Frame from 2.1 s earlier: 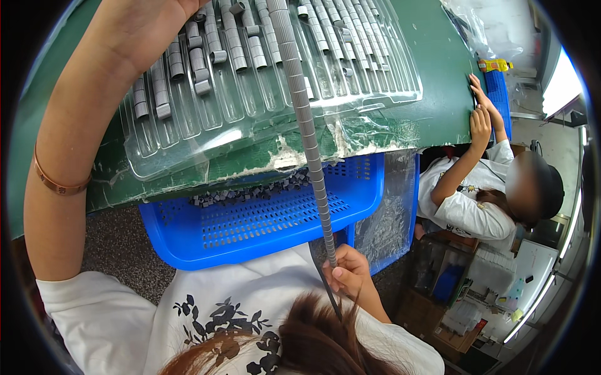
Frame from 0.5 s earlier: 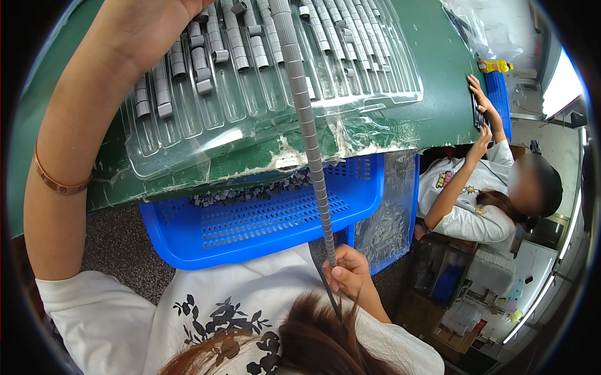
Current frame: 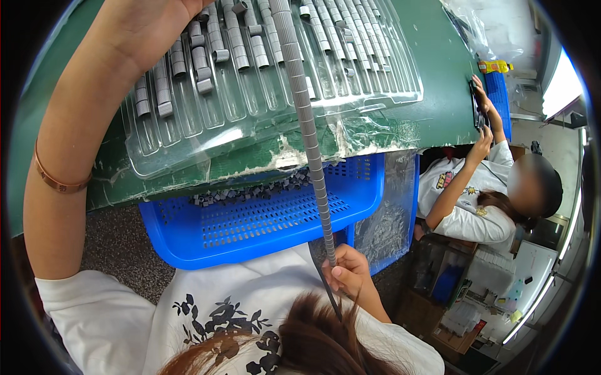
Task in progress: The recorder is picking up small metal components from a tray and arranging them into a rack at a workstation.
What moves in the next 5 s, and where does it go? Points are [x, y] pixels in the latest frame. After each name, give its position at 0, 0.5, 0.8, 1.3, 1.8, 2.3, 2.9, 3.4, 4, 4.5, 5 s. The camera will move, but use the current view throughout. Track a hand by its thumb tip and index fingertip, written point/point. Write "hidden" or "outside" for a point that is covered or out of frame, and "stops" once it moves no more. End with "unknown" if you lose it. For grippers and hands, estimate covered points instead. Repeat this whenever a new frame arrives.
metal rod stacked with gray rings: [311, 145] [311, 147] [311, 147] [315, 142] [318, 146] [296, 130] [312, 146] [347, 143] [344, 167] [343, 158] [347, 166]
left hand: outside outside outside outside outside outside outside outside [363, 43]/[330, 57] [365, 27]/[356, 45] [374, 44]/[345, 69]

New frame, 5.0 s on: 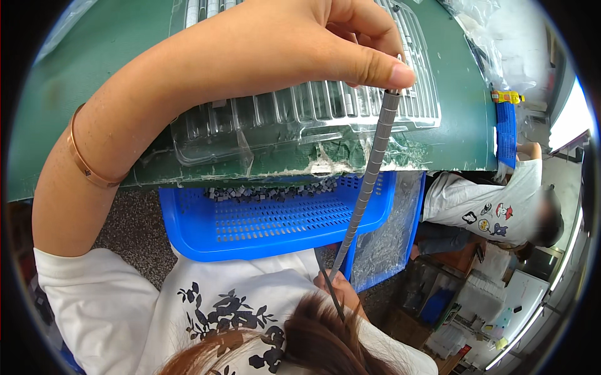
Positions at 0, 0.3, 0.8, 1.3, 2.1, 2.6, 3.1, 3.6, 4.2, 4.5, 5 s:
metal rod stacked with gray rings: [370, 178] [368, 180] [378, 176] [374, 174] [373, 168] [376, 165] [373, 164] stops
left hand: [435, 86]/[400, 96] [436, 84]/[382, 90] [445, 97]/[422, 84] [420, 66]/[399, 72] [433, 76]/[406, 74] [426, 63]/[400, 66] [430, 67]/[404, 68] [423, 54]/[400, 60] [417, 59]/[394, 63] [417, 59]/[396, 64] [413, 62]/[391, 65]

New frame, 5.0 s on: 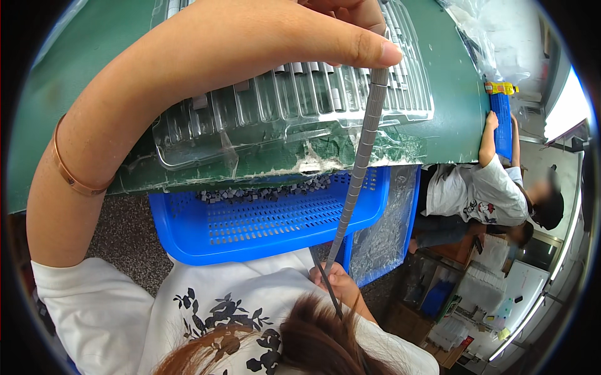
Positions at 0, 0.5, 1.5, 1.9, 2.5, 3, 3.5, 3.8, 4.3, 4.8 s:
metal rod stacked with gray rings: [362, 161] [360, 151] [337, 151] [345, 159] [357, 161] [368, 165] [371, 165] [372, 165] [363, 165] [365, 158]
left hand: [394, 59]/[373, 63] [399, 27]/[381, 37] [378, 14]/[355, 23] [382, 24]/[368, 33] [422, 17]/[390, 23] [417, 29]/[403, 45] [419, 29]/[407, 38] [409, 28]/[398, 35] [419, 26]/[399, 41] [417, 14]/[402, 33]
right hand: [330, 276]/[317, 279] [321, 286]/[318, 277] [323, 289]/[314, 289] [321, 285]/[315, 293] [325, 291]/[314, 286] [323, 280]/[315, 290] [326, 286]/[318, 288] [327, 282]/[316, 289] [326, 287]/[320, 287] [329, 286]/[313, 284]

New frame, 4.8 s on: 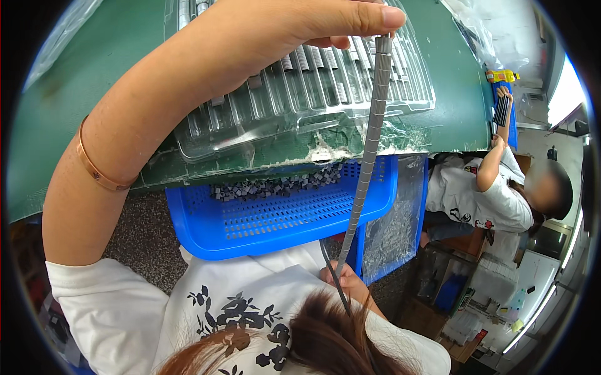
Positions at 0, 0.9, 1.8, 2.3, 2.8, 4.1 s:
metal rod stacked with gray rings: [370, 150] [364, 144] [357, 141] [353, 140] [350, 141] [354, 129]
left hand: [402, 13]/[392, 31] [396, 9]/[377, 23] outside outside outside outside/[381, 14]
right hand: [342, 280]/[326, 278] [340, 275]/[325, 276] [343, 277]/[336, 279] [350, 275]/[339, 277] [350, 273]/[339, 276] [333, 264]/[323, 265]

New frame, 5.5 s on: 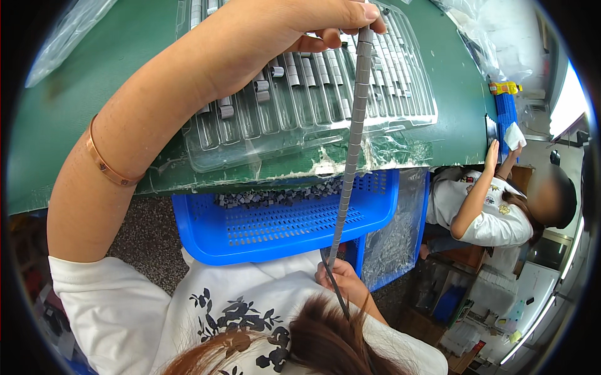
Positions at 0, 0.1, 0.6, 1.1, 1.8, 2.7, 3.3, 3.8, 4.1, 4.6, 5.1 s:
metal rod stacked with gray rings: [354, 142] [353, 144] [353, 145] [355, 146] [353, 145] [352, 143] [353, 140] [350, 138] [348, 135] [345, 133] [358, 135]
left hand: [380, 8]/[379, 28] [376, 8]/[377, 28] [376, 10]/[378, 29] [371, 12]/[371, 26] [375, 12]/[377, 29] [369, 9]/[372, 27] outside/[375, 13] outside/[360, 6] outside/[353, 4] outside/[358, 2] outside

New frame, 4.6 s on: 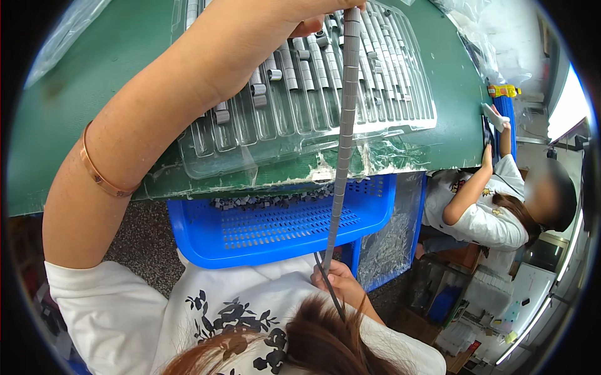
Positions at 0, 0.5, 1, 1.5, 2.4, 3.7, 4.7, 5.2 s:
metal rod stacked with gray rings: [346, 138] [359, 141] [354, 142] [354, 142] [381, 127] [426, 151] [436, 139] [372, 139]
left hand: outside/[366, 6] outside outside outside outside [384, 19]/[328, 52] outside outside
right hand: [329, 275]/[321, 276] [334, 275]/[317, 282] [333, 278]/[318, 277] [338, 277]/[324, 283] [398, 261]/[382, 256] [467, 278]/[473, 273] [465, 274]/[464, 271] [405, 289]/[405, 288]

